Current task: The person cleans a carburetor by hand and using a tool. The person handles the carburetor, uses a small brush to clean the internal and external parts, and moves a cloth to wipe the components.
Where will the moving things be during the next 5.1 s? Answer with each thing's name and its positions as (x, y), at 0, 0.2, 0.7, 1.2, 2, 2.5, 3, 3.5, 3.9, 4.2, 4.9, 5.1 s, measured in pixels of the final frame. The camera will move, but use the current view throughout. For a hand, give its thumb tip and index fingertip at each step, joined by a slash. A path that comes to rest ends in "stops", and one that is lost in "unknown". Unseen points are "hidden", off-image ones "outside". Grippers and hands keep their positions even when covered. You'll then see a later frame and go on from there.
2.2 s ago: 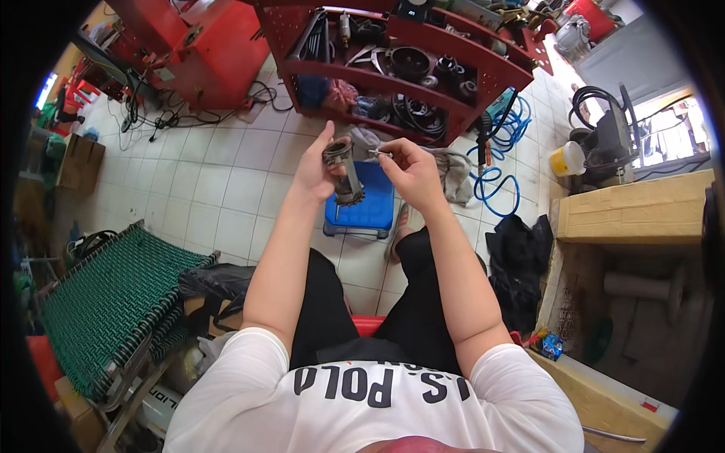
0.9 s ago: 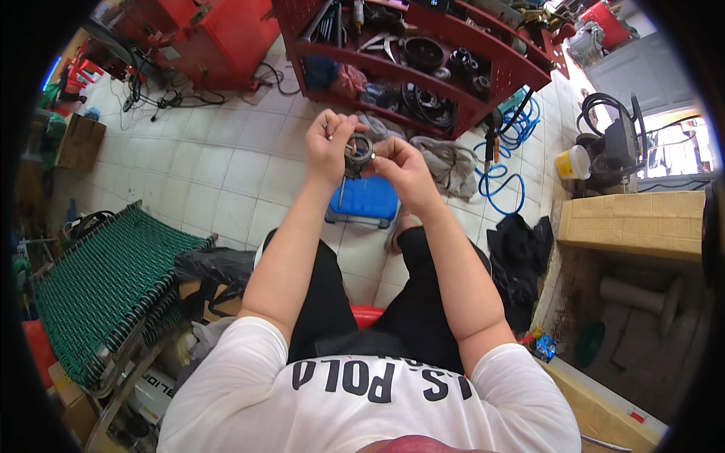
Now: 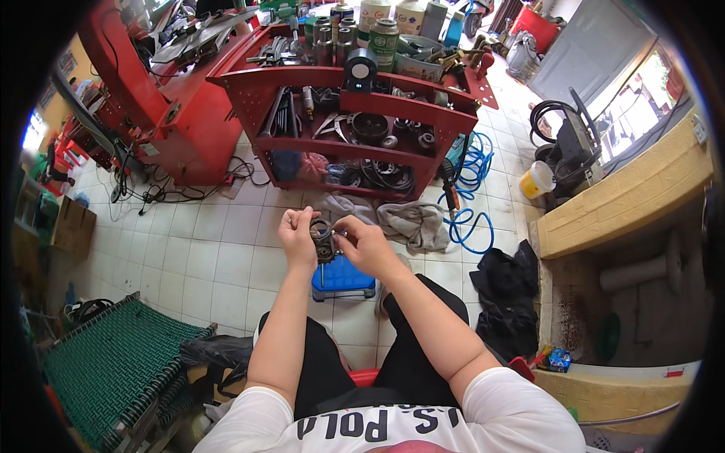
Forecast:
small silver bolt: (338, 233) (341, 226) (366, 200) (363, 213) (347, 215) (355, 214) (341, 222) (335, 232) (334, 229) (337, 237) (335, 250) (339, 243)
right hand: (336, 238)/(337, 229) (342, 229)/(344, 225) (370, 202)/(357, 201) (354, 214)/(354, 205) (348, 218)/(343, 216) (349, 217)/(350, 210) (345, 225)/(346, 222) (337, 235)/(340, 229) (337, 237)/(341, 231) (336, 244)/(338, 230) (334, 254)/(332, 250) (334, 251)/(333, 240)

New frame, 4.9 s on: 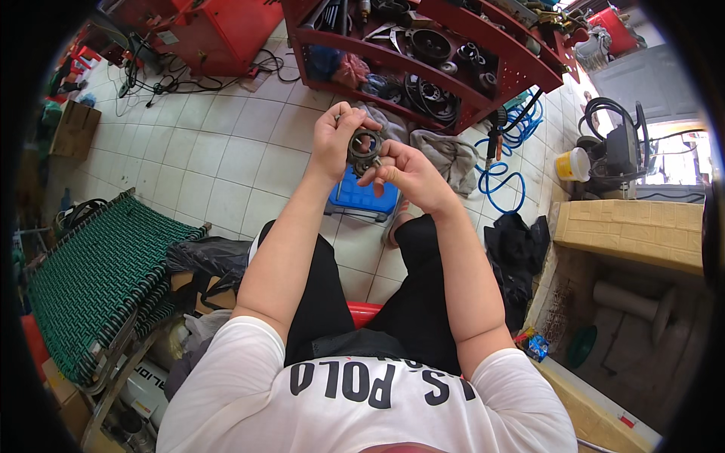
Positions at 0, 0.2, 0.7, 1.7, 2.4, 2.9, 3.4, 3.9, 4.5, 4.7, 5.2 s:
cylindrical metal part with ring and toothed end: (364, 149) (372, 138) (391, 124) (376, 139) (384, 133) (388, 131) stops
small silver bolt: (376, 163) (382, 156) (394, 144) (376, 156) (380, 153) (383, 152) hidden hidden hidden hidden hidden
left hand: (359, 111)/(353, 125) (334, 101)/(343, 116) (354, 104)/(362, 99) (370, 142)/(370, 137) (375, 135)/(369, 123) (374, 134)/(370, 121) (382, 130)/(369, 119) (391, 134)/(376, 118) (388, 126)/(371, 107) (392, 131)/(376, 111) (389, 128)/(373, 105)
right hand: (375, 168)/(371, 162) (375, 165)/(374, 152) (381, 155)/(397, 140) (366, 170)/(389, 154) (371, 163)/(395, 151) (372, 161)/(396, 149) (372, 161)/(393, 147) (373, 160)/(393, 146) (376, 158)/(393, 144) stops

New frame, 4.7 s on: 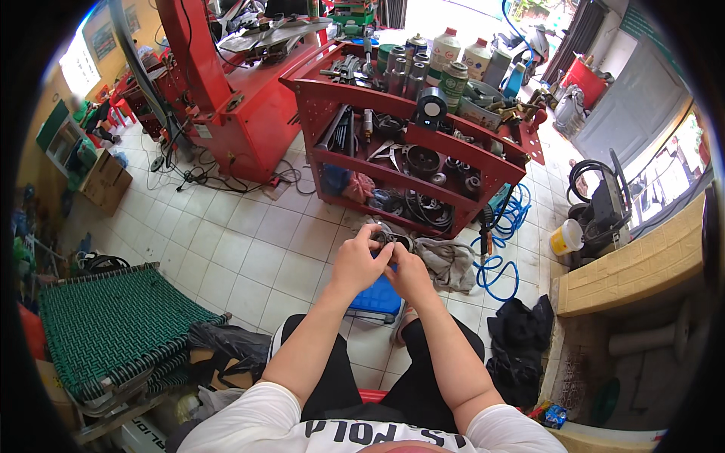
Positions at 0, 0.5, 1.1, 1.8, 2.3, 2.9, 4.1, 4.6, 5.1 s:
left hand: (388, 244)/(375, 228) (385, 241)/(373, 223) (393, 247)/(380, 226) (393, 265)/(378, 217) (396, 259)/(382, 217) (391, 258)/(378, 219) (401, 270)/(391, 225) stops
right hand: (378, 266)/(392, 254) (379, 265)/(391, 255) (382, 262)/(394, 254) (390, 249)/(392, 245) (392, 246)/(387, 248) (399, 242)/(384, 243) (397, 258)/(401, 261) stops

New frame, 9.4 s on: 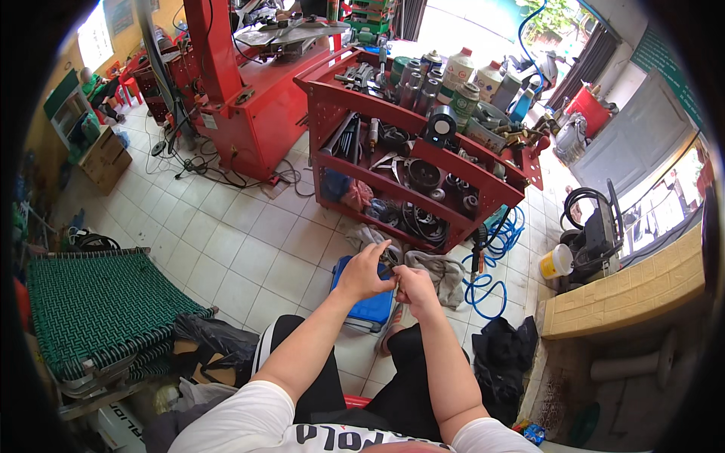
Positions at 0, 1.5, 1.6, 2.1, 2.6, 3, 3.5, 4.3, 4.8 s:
left hand: (394, 279)/(389, 241) (393, 277)/(389, 240) (392, 275)/(387, 239) (391, 286)/(395, 239) (397, 295)/(397, 246) (397, 296)/(394, 245) (395, 293)/(393, 243) (385, 281)/(386, 236) (387, 287)/(389, 240)
right hand: (395, 269)/(395, 277) (393, 268)/(392, 275) (390, 267)/(392, 274) (413, 257)/(405, 265) (405, 264)/(405, 279) (407, 265)/(404, 282) (406, 263)/(404, 281) (400, 268)/(398, 279) (399, 270)/(406, 283)

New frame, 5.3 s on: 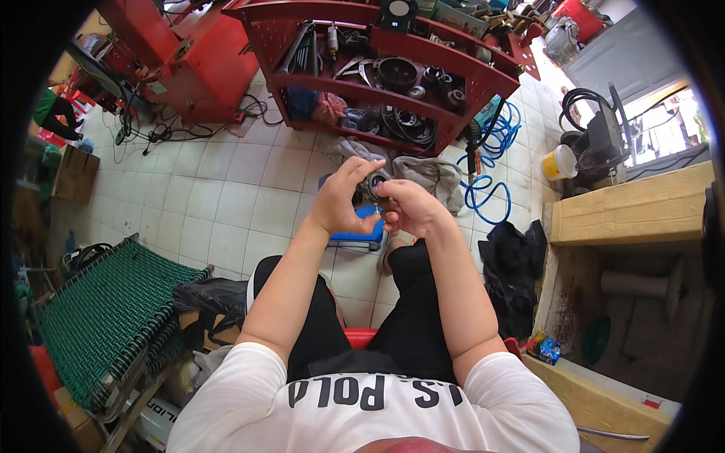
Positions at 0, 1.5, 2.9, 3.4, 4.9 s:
cylindrical metal part with ring and toothed end: (374, 188) (375, 188) (360, 178) (356, 190) (360, 195)
left hand: (375, 215)/(383, 161) (377, 213)/(385, 162) (355, 189)/(370, 154) (340, 156)/(372, 177) (345, 160)/(377, 188)
right hand: (373, 186)/(388, 196) (379, 187)/(390, 193) (366, 180)/(369, 187) (371, 186)/(375, 164) (366, 182)/(372, 167)

